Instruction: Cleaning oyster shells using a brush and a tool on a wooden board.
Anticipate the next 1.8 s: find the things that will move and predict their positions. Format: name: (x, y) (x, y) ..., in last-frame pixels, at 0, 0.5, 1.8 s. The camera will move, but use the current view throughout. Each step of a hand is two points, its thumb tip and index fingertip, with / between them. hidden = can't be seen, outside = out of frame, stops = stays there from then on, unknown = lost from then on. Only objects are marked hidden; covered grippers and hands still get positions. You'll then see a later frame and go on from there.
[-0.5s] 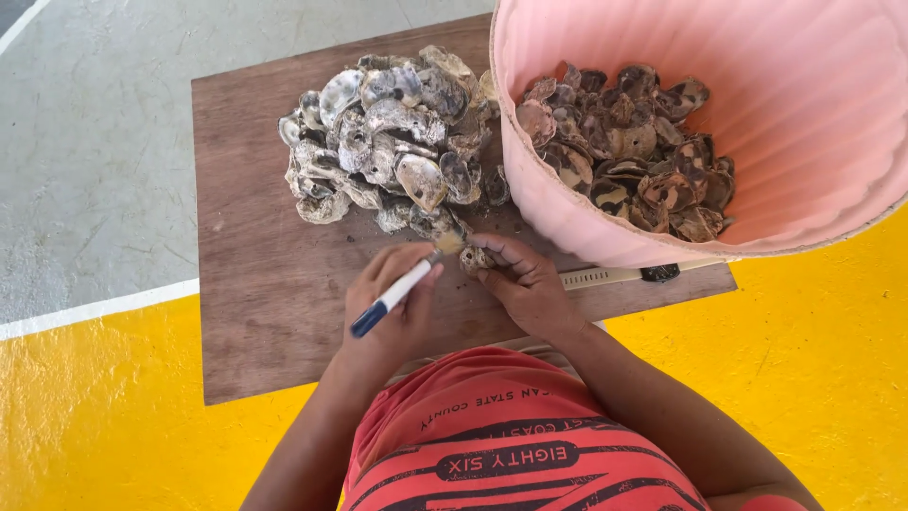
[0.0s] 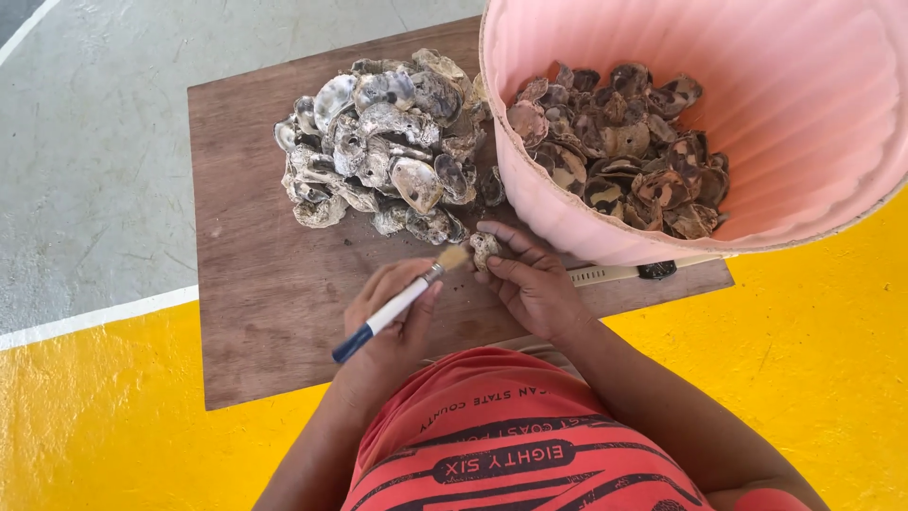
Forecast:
white and blue paintbrush: (397, 304) (449, 317) (405, 297)
left hand: (436, 282)/(429, 265) (477, 298)/(473, 275) (452, 279)/(442, 256)
right hand: (492, 263)/(482, 228) (512, 239)/(474, 235) (493, 264)/(486, 240)

